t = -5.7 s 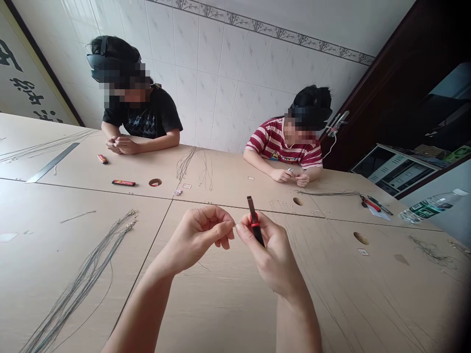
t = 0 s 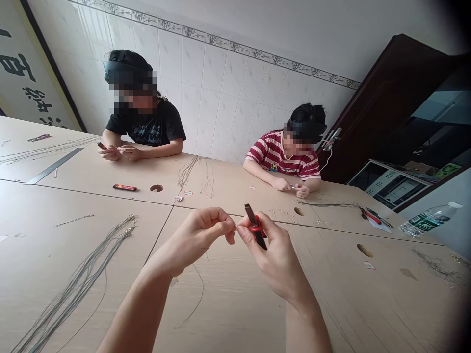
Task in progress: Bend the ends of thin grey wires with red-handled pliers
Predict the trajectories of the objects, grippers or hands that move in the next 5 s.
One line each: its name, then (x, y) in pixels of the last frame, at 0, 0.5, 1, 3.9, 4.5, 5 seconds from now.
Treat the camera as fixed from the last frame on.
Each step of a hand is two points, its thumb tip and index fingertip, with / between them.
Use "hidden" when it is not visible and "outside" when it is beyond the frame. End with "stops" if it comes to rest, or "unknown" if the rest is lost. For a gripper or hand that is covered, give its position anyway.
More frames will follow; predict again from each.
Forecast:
red and black handled pliers: (255, 227) (258, 226) (258, 226) (253, 218) stops
thin grey wire: (199, 275) (199, 275) (200, 276) (198, 257) (196, 249) (196, 250)
left hand: (236, 219)/(233, 235) (238, 221)/(237, 234) (239, 221)/(238, 237) (177, 258)/(163, 203) (237, 270)/(221, 220) (251, 288)/(244, 226)
right hand: (241, 226)/(243, 236) (243, 225)/(244, 231) (243, 226)/(244, 231) (241, 221)/(243, 228) stops

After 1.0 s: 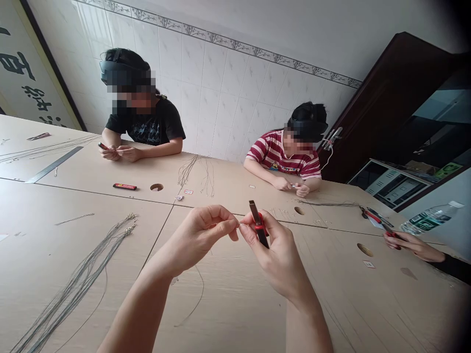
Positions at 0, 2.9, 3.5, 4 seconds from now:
thin grey wire: (200, 275) (198, 256) (197, 248) (196, 249)
left hand: (240, 220)/(239, 236) (177, 257)/(163, 202) (237, 269)/(222, 219) (252, 287)/(244, 225)

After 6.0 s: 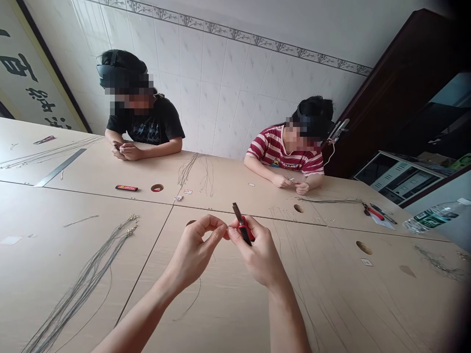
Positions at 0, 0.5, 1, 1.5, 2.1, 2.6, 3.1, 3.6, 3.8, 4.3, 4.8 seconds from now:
red and black handled pliers: (241, 225) (240, 227) (240, 228) (239, 228) (245, 228) (247, 228) (247, 229) (246, 228) (246, 228) (247, 229) (256, 223)
thin grey wire: (200, 280) (199, 282) (199, 282) (199, 282) (199, 286) (198, 290) (199, 288) (199, 287) (198, 289) (198, 286) (221, 251)
left hand: (226, 224)/(227, 236) (223, 227)/(225, 235) (223, 228)/(225, 238) (225, 229)/(225, 240) (225, 228)/(227, 241) (227, 229)/(230, 243) (227, 229)/(229, 243) (226, 229)/(227, 242) (226, 229)/(228, 241) (224, 227)/(233, 234) (235, 281)/outside
right hand: (230, 228)/(232, 232) (229, 228)/(232, 235) (228, 229)/(231, 236) (228, 231)/(231, 239) (231, 231)/(233, 240) (233, 231)/(237, 243) (232, 231)/(237, 242) (231, 231)/(235, 241) (232, 231)/(234, 241) (234, 231)/(238, 241) (240, 224)/(246, 237)

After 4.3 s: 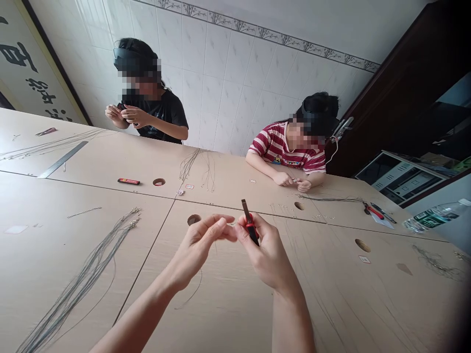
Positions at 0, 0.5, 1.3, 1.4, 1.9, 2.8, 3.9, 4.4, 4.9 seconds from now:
red and black handled pliers: (249, 223) (258, 217) (254, 227) (254, 229) (264, 223) (274, 215) (266, 214) (241, 231) (253, 231)
thin grey wire: (201, 276) (224, 243) (186, 215) (205, 221) (242, 223) (245, 245) (226, 247) (192, 252) (230, 226)
left hand: (226, 220)/(235, 228) (239, 270)/outside (97, 180)/(129, 159) (137, 177)/(164, 166) (236, 215)/(250, 234) (262, 294)/outside (249, 295)/outside (145, 193)/(162, 173) (221, 209)/(237, 218)
right hand: (236, 224)/(240, 235) (243, 218)/(248, 230) (239, 227)/(244, 238) (239, 228)/(244, 240) (248, 222)/(251, 234) (256, 214)/(259, 224) (249, 213)/(252, 225) (228, 230)/(233, 239) (236, 227)/(240, 238)

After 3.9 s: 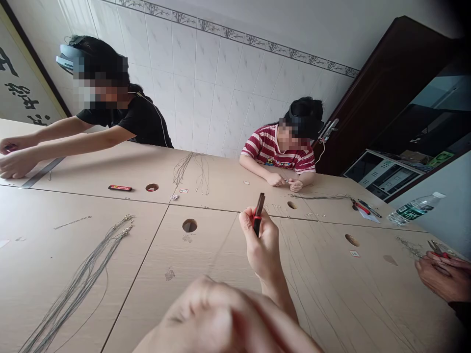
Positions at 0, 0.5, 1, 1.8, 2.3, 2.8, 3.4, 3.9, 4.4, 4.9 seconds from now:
red and black handled pliers: (258, 215) (235, 233) (246, 232) (245, 231) (245, 230) (249, 228) stops
thin grey wire: (220, 249) (187, 256) (224, 229) (226, 227) (225, 226) (228, 222) stops
left hand: (240, 291)/outside (138, 200)/(155, 180) (215, 212)/(231, 221) (218, 225)/(222, 237) (220, 223)/(223, 237) (225, 222)/(229, 232) (224, 224)/(228, 232) (224, 223)/(230, 232) (224, 223)/(229, 235) (225, 223)/(228, 236)
right hand: (242, 215)/(245, 226) (222, 233)/(227, 241) (230, 229)/(235, 240) (231, 228)/(232, 237) (232, 226)/(232, 235) (232, 225)/(233, 226) (234, 225)/(234, 227) (233, 224)/(234, 227) stops

